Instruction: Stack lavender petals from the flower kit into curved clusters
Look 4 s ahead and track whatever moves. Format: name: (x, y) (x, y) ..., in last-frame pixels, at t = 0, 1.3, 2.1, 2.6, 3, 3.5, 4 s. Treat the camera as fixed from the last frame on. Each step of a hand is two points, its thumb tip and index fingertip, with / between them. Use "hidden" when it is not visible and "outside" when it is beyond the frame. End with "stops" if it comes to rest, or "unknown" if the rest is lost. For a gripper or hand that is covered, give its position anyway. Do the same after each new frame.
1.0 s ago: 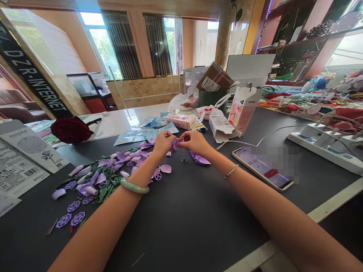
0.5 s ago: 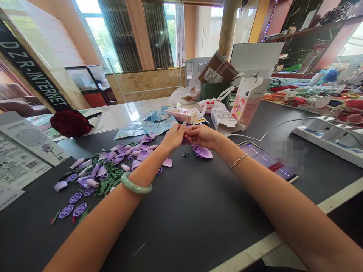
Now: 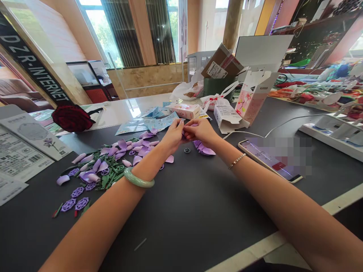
small purple petal: (184, 131) hidden (192, 126) hidden hidden hidden hidden
left hand: (184, 121)/(188, 120) (192, 122)/(186, 118) (191, 129)/(188, 138) (204, 148)/(196, 154) (201, 141)/(194, 148) (195, 137)/(189, 143) (188, 137)/(184, 138)
right hand: (183, 128)/(184, 129) (186, 138)/(182, 134) (195, 132)/(199, 128) (210, 151)/(212, 145) (212, 153)/(214, 146) (214, 155)/(215, 147) (211, 151)/(212, 142)

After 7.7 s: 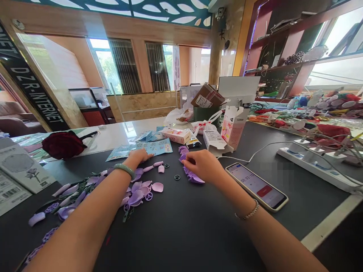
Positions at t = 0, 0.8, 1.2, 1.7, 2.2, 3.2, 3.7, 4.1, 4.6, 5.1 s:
large lavender petal: hidden hidden (209, 199) (194, 191) (181, 209) (186, 202) (188, 198) (189, 204) (192, 192) (198, 206)
left hand: (154, 153)/(152, 150) (203, 214)/(189, 209) (193, 175)/(190, 184) (179, 163)/(180, 173) (173, 180)/(173, 193) (184, 191)/(179, 203) (189, 200)/(186, 203) (190, 197)/(184, 212) (194, 203)/(188, 212) (192, 217)/(187, 222)
right hand: (183, 162)/(189, 168) (185, 186)/(186, 201) (199, 181)/(196, 190) (191, 192)/(195, 192) (189, 217)/(184, 224) (183, 227)/(177, 231) (188, 202)/(196, 201) (190, 211)/(191, 208) (188, 193)/(194, 196) (192, 197)/(193, 188)

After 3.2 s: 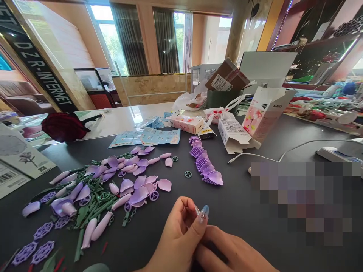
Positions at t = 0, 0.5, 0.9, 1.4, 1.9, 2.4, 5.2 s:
large lavender petal: (207, 221) (209, 215) (209, 221) (214, 204) (222, 226) (230, 179) hidden
left hand: (206, 209)/(195, 217) (211, 220)/(205, 219) (213, 214)/(202, 232) (218, 222)/(207, 230) (211, 237)/(204, 242) (210, 224)/(208, 201) (207, 239)/(210, 210)
right hand: (200, 251)/(192, 257) (210, 222)/(221, 220) (210, 231)/(211, 227) (209, 207)/(216, 209) (218, 217)/(215, 199) (229, 179)/(229, 180) (117, 166)/(106, 162)

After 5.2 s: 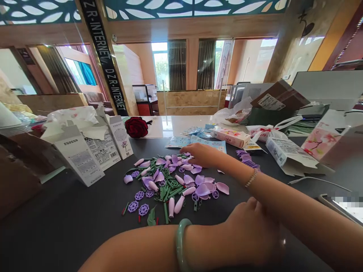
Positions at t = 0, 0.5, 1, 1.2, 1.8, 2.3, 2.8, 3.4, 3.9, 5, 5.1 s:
pale lilac petal: (222, 187) (222, 187) (222, 187) (222, 187) (222, 187) (222, 187) (221, 183) (252, 147) (249, 148) (246, 152) (246, 153)
right hand: (190, 158)/(180, 154) (171, 162)/(171, 157) (188, 153)/(188, 151) (191, 155)/(191, 152) (213, 158)/(214, 156) (226, 178)/(222, 178) (217, 181)/(218, 180) (248, 151)/(247, 149) (247, 147)/(245, 147) (242, 151)/(242, 152) (241, 150)/(241, 151)

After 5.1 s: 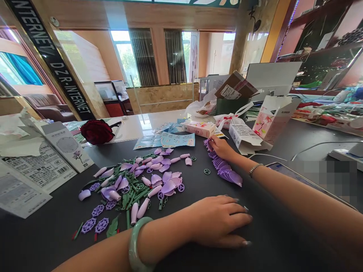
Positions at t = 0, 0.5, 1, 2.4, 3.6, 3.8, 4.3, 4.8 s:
long nested stack of lavender petals: (222, 167) (222, 167) (227, 171) (231, 178) stops
left hand: (250, 251)/(251, 222) (249, 218)/(249, 188) (246, 213)/(236, 186) (245, 218)/(241, 193) (243, 218)/(243, 195) (244, 219)/(247, 196) stops
right hand: (204, 142)/(205, 142) (204, 145)/(204, 144) (206, 148)/(206, 147) (213, 156)/(214, 158) (211, 146)/(209, 146) (208, 147)/(208, 146) (212, 146)/(208, 145) (212, 152)/(208, 148)

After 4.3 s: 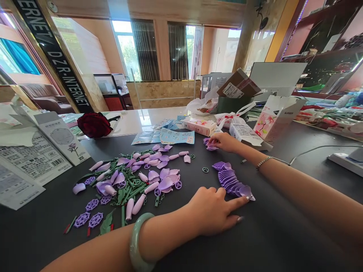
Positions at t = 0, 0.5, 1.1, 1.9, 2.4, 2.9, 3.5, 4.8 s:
left hand: (244, 221)/(247, 198) (244, 223)/(247, 199) (244, 222)/(245, 199) (244, 223)/(244, 199) (245, 224)/(252, 200) (244, 223)/(249, 199) (244, 223)/(247, 200) (248, 228)/(247, 200)
right hand: (213, 145)/(208, 144) (212, 151)/(208, 147) (216, 154)/(209, 150) (215, 146)/(210, 145) (214, 149)/(210, 148) (211, 150)/(208, 149) (216, 150)/(207, 148) (214, 152)/(212, 147)

